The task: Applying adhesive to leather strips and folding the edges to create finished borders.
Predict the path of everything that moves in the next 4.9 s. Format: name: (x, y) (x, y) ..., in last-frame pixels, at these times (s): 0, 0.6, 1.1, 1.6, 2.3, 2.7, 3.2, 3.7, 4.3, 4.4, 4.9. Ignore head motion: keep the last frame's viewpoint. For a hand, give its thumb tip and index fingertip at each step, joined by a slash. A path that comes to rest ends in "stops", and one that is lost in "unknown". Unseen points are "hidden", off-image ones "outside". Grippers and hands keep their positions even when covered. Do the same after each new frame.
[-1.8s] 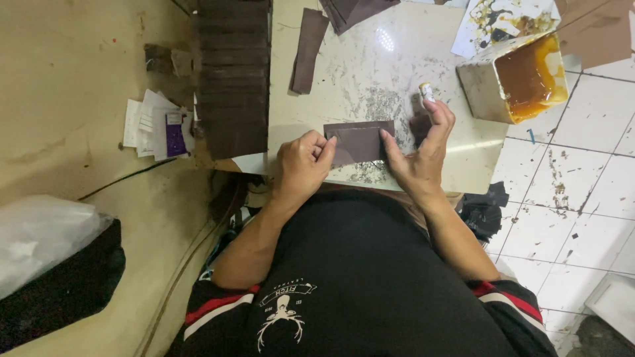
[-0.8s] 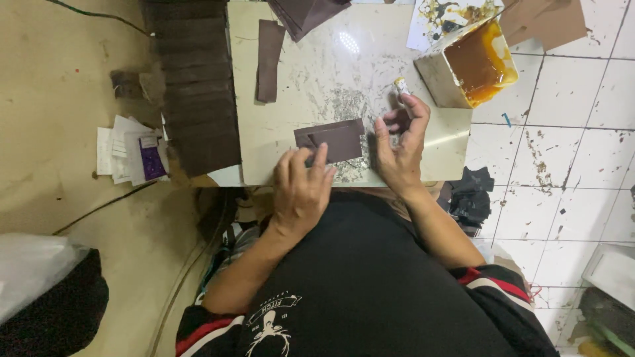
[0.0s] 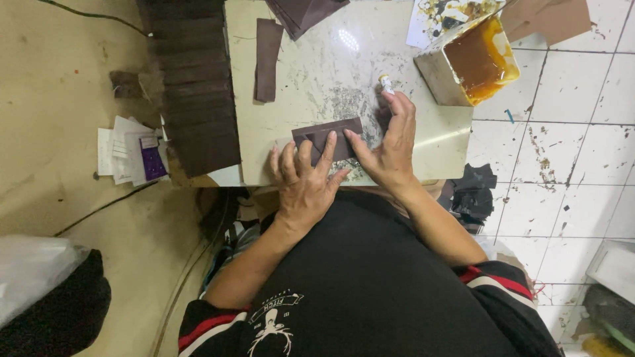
left hand: (349, 169)/(333, 136) (348, 166)/(333, 135) (348, 166)/(333, 135) (359, 168)/(346, 135) (349, 167)/(334, 136) (346, 166)/(331, 136) (328, 168)/(316, 138) (314, 175)/(304, 144) (330, 170)/(319, 138) (342, 170)/(333, 140) (346, 166)/(332, 137)

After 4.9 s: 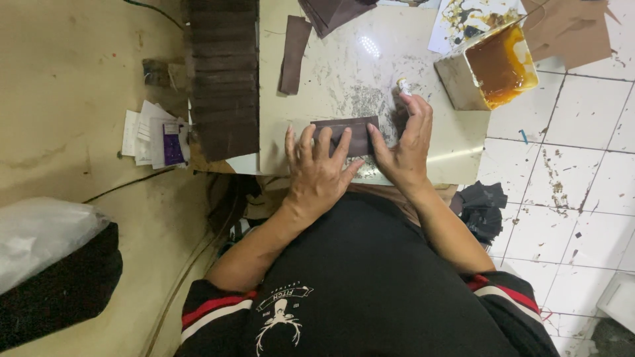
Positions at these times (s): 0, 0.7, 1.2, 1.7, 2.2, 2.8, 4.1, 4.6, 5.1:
white glue applicator stick: (405, 88) (405, 88) (405, 89) (420, 95) (439, 117) (518, 63) (392, 82) (359, 75) (354, 119)
brown rectangular panel with border strip: (345, 137) (346, 137) (346, 139) (344, 138) (345, 139) (353, 153) (338, 122) stops
left hand: (361, 160)/(350, 131) (351, 163)/(344, 132) (324, 141)/(313, 115) (339, 137)/(325, 125) (336, 143)/(327, 130) (331, 160)/(339, 133) (341, 103)/(338, 83) stops
right hand: (370, 124)/(403, 94) (370, 125)/(402, 95) (371, 126)/(403, 95) (399, 122)/(422, 100) (438, 127)/(450, 114) (512, 66)/(523, 52) (384, 90)/(381, 71) (355, 76)/(354, 59) (356, 118)/(355, 104)

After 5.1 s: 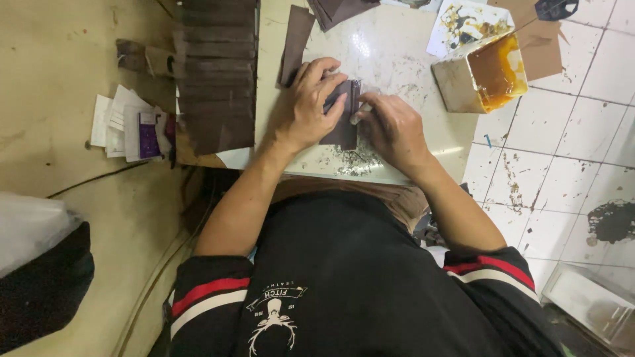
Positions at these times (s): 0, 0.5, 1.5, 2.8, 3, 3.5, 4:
white glue applicator stick: (361, 113) (386, 108) (360, 141) (401, 82) (373, 71) (376, 71) (385, 73)
brown rectangular panel with border strip: (341, 115) (342, 113) (339, 115) (294, 137) (276, 140) (237, 69) outside
left hand: (344, 94)/(344, 76) (345, 95)/(343, 76) (345, 95)/(343, 79) (298, 125)/(301, 109) (275, 120)/(282, 108) (203, 52)/(198, 45) outside
right hand: (362, 112)/(362, 98) (378, 110)/(378, 99) (357, 141)/(358, 129) (406, 88)/(412, 76) (376, 81)/(381, 67) (377, 88)/(380, 73) (392, 85)/(396, 73)

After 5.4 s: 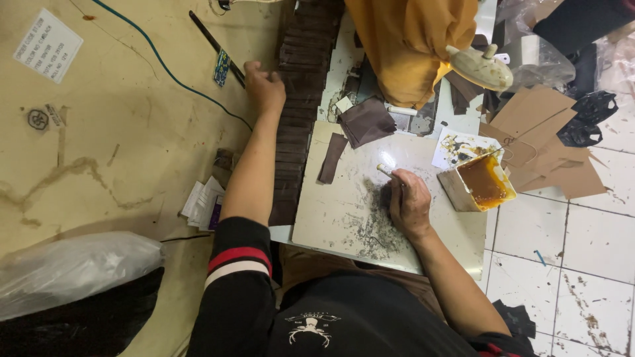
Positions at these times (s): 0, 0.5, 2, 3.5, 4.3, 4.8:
white glue applicator stick: (389, 173) (381, 179) (486, 177) (377, 187) (381, 228) (371, 188)
narrow brown leather strip: (332, 158) (333, 152) (368, 214) stops
left hand: (272, 73)/(260, 64) (332, 145)/(323, 136) (367, 198)/(367, 191) (359, 209)/(361, 191) stops
right hand: (395, 180)/(394, 172) (385, 189)/(385, 179) (482, 174)/(484, 165) (377, 185)/(376, 177) (379, 224)/(378, 215) (377, 190)/(371, 181)

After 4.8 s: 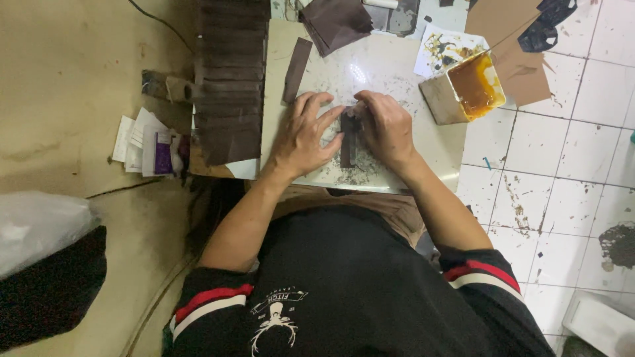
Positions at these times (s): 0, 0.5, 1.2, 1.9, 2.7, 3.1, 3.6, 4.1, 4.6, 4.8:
white glue applicator stick: (356, 107) (353, 149) (358, 161) (406, 122) (421, 116) (424, 108) stops
left hand: (340, 135)/(342, 110) (338, 122)/(342, 109) (340, 119)/(339, 111) (365, 141)/(376, 135) (334, 44)/(332, 38) (334, 37)/(324, 24) (339, 25)/(334, 25) (342, 37)/(333, 28) (337, 38)/(333, 28) (344, 39)/(333, 32)
right hand: (363, 109)/(356, 97) (359, 150)/(352, 139) (364, 163)/(358, 152) (420, 127)/(417, 117) (434, 123)/(421, 121) (431, 124)/(421, 115) stops

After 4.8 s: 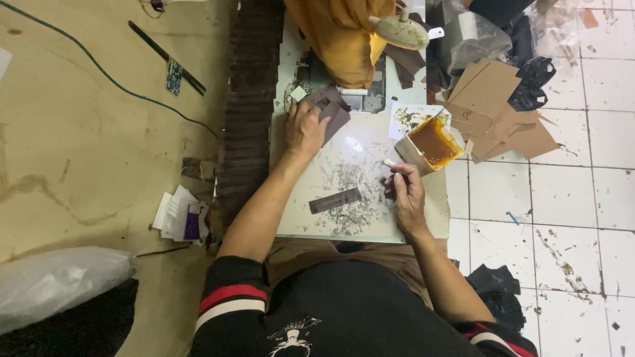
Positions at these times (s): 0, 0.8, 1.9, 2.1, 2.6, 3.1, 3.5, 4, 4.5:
white glue applicator stick: (392, 164) (393, 163) (361, 180) (358, 175) (383, 132) (386, 146) (367, 184) (354, 179) (355, 173)
brown rectangular panel: hidden (334, 127) (334, 214) (333, 210) (344, 164) (355, 179) (341, 218) (332, 209) (332, 206)
left hand: (327, 120)/(318, 116) (328, 131)/(330, 127) (317, 217)/(312, 222) (316, 214)/(312, 220) (320, 165)/(316, 173) (304, 141)/(303, 144) (345, 226)/(344, 211) (316, 216)/(311, 222) (316, 213)/(311, 220)
right hand: (399, 174)/(392, 168) (389, 177)/(392, 166) (353, 203)/(363, 183) (349, 199)/(359, 180) (372, 154)/(385, 136) (378, 173)/(390, 152) (364, 211)/(373, 187) (347, 202)/(353, 183) (345, 197)/(352, 177)

